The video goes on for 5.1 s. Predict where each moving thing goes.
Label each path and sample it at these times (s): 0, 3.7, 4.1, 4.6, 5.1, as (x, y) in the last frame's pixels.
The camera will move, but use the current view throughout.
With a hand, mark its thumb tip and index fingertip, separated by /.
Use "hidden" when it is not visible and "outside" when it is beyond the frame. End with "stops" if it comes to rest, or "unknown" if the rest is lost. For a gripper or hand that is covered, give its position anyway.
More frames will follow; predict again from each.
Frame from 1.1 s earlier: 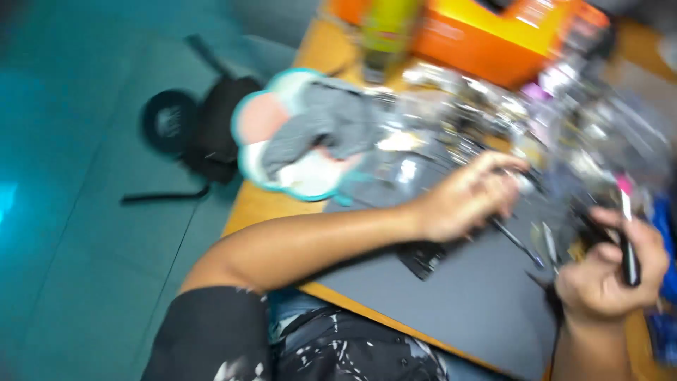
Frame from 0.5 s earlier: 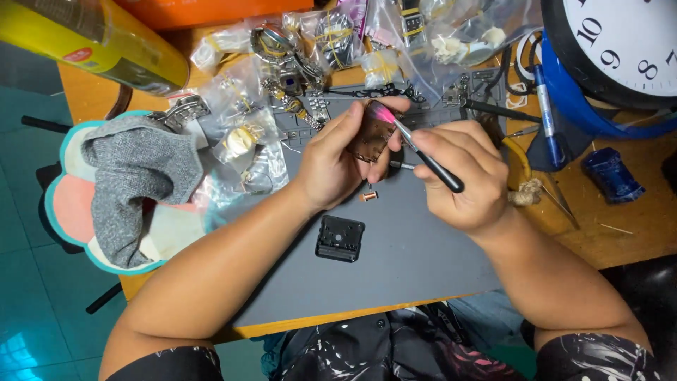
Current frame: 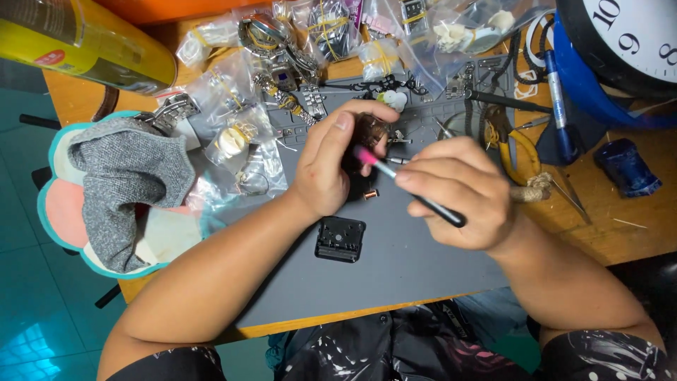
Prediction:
pink-bristled brush with black handle: (410, 187) hidden (420, 196) (452, 184) (449, 182)
smoky translucent plastic cover: (367, 135) (363, 137) (370, 136) (383, 147) (378, 139)
left hand: (348, 115)/(396, 113) (349, 99)/(393, 98) (359, 104)/(402, 109) (369, 117)/(410, 119) (362, 110)/(405, 106)
right hand: (412, 209)/(396, 173) outside (406, 210)/(406, 178) (445, 193)/(435, 164) (441, 194)/(440, 161)

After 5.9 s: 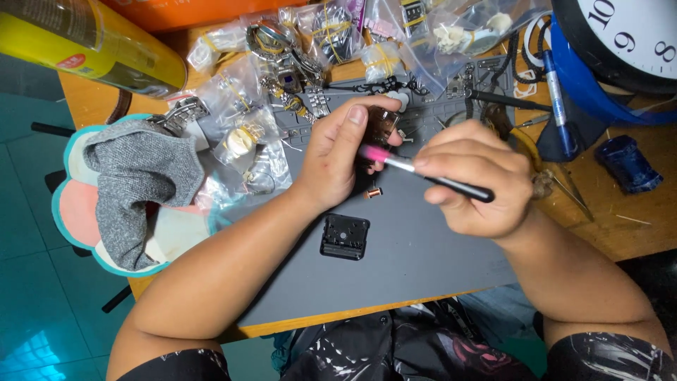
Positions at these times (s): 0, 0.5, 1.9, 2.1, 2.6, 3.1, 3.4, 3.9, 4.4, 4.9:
pink-bristled brush with black handle: (426, 174) (455, 155) (436, 175) (468, 152) (490, 113) (481, 115) (464, 113) (463, 119) (472, 122) (437, 163)
smoky translucent plastic cover: (379, 129) (378, 134) (412, 146) (412, 142) (412, 133) (415, 133) (412, 133) (409, 135) (412, 145) (407, 146)
left hand: (363, 111)/(398, 106) (364, 112)/(398, 109) (420, 168)/(404, 114) (412, 151)/(407, 110) (416, 175)/(399, 102) (410, 166)/(408, 101) (410, 163)/(396, 125) (408, 165)/(396, 143) (410, 163)/(413, 129) (422, 170)/(403, 109)
right hand: (422, 193)/(415, 161) (440, 165)/(437, 141) (424, 180)/(420, 161) (450, 150)/(451, 140) (487, 101)/(481, 103) (477, 100)/(472, 107) (456, 100)/(461, 112) (457, 105)/(450, 118) (473, 108)/(460, 114) (414, 173)/(425, 145)

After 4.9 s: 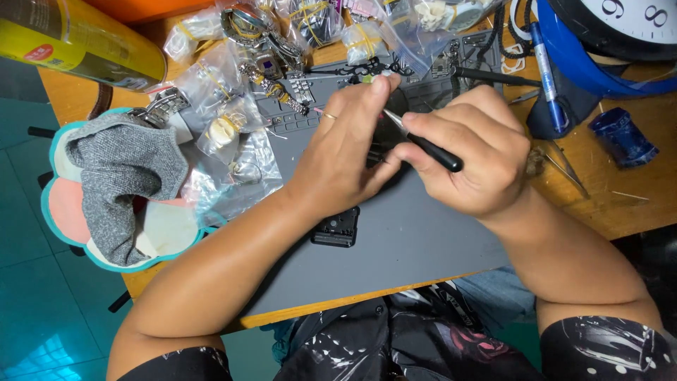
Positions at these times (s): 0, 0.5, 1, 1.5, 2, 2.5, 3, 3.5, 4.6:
pink-bristled brush with black handle: (418, 140) (446, 137) (458, 111) (554, 100) hidden hidden hidden hidden hidden
smoky translucent plastic cover: (387, 125) (386, 116) (402, 127) (341, 143) (273, 220) (256, 201) stops
black square clock movement housing: (335, 228) (335, 228) (335, 228) (335, 228) (335, 228) (335, 228) (360, 219) (363, 223) (362, 168)
left hand: (407, 150)/(380, 85) (400, 137)/(369, 77) (411, 152)/(387, 99) (364, 180)/(347, 117) (289, 237)/(267, 208) (341, 256)/(320, 209) (364, 242)/(331, 196) (365, 246)/(340, 202) (358, 198)/(347, 147)
right hand: (394, 151)/(405, 122) (429, 139)/(432, 128) (448, 122)/(444, 99) (546, 95)/(546, 84) (343, 268)/(341, 219) (371, 245)/(367, 199) (346, 147)/(360, 139) (344, 147)/(360, 139) (371, 166)/(369, 166)

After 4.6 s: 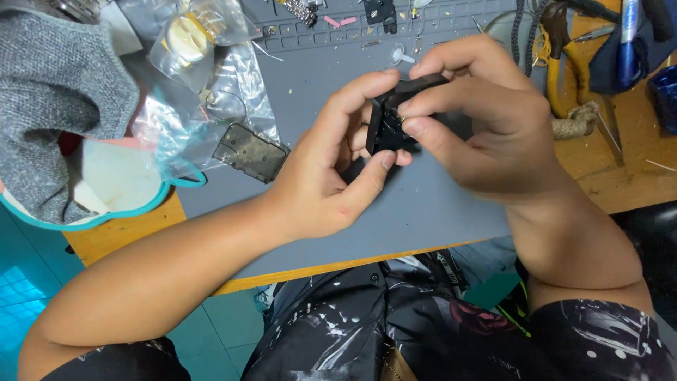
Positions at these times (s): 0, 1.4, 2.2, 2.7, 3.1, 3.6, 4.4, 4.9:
black square clock movement housing: (400, 116) (377, 130) (376, 145) (374, 147) (391, 123) (399, 114) (392, 126) (388, 126)
small brass bushing: hidden (374, 130) (376, 138) (377, 144) (391, 125) (391, 116) (386, 130) (385, 130)
left hand: (391, 157)/(386, 83) (378, 136)/(372, 125) (378, 145)/(370, 140) (379, 147)/(371, 141) (375, 146)/(395, 111) (374, 140)/(393, 124) (376, 147)/(393, 122) (366, 145)/(391, 104)
right hand: (414, 114)/(412, 114) (412, 141)/(399, 108) (407, 155)/(391, 133) (412, 156)/(399, 134) (434, 126)/(423, 84) (402, 161)/(401, 124) (379, 167)/(394, 133) (388, 172)/(396, 136)

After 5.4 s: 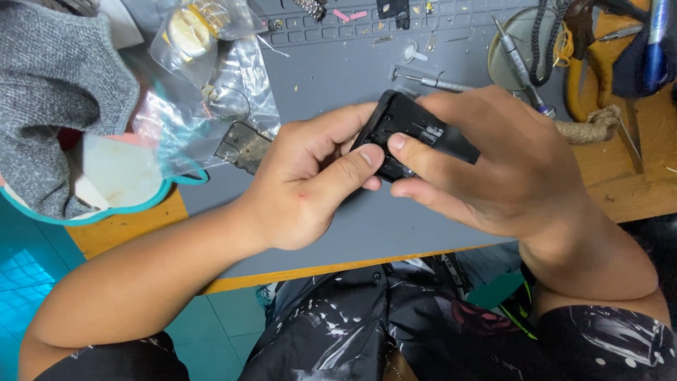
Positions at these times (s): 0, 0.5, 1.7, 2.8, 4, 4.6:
black square clock movement housing: (399, 135) (386, 144) (379, 124) (386, 144) (384, 131) (376, 144)
left hand: (375, 151)/(404, 119) (374, 158)/(385, 165) (366, 131)/(372, 89) (378, 146)/(372, 136) (382, 144)/(367, 131) (373, 149)/(360, 140)
right hand: (388, 188)/(401, 146) (370, 221)/(392, 150) (399, 165)/(442, 83) (394, 161)/(406, 170) (407, 158)/(411, 103) (441, 160)/(448, 84)

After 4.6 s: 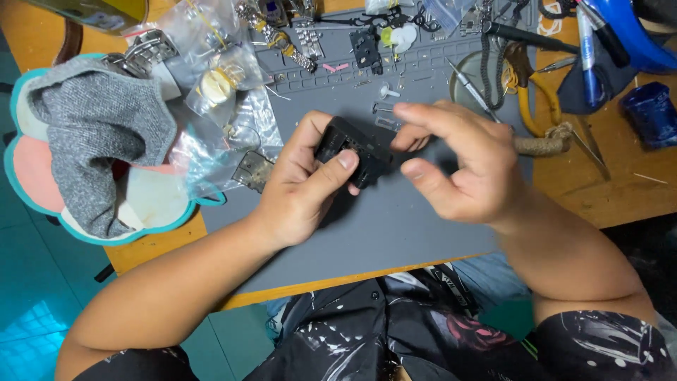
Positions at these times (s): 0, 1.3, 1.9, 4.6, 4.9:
black square clock movement housing: (354, 151) (360, 193) (367, 183) (403, 218) (391, 226)
left hand: (351, 154)/(343, 150) (366, 208)/(383, 195) (364, 201)/(385, 146) (409, 234)/(430, 203) (403, 250)/(430, 210)
right hand: (404, 160)/(404, 104) (353, 195)/(373, 149) (372, 228)/(390, 138) unknown

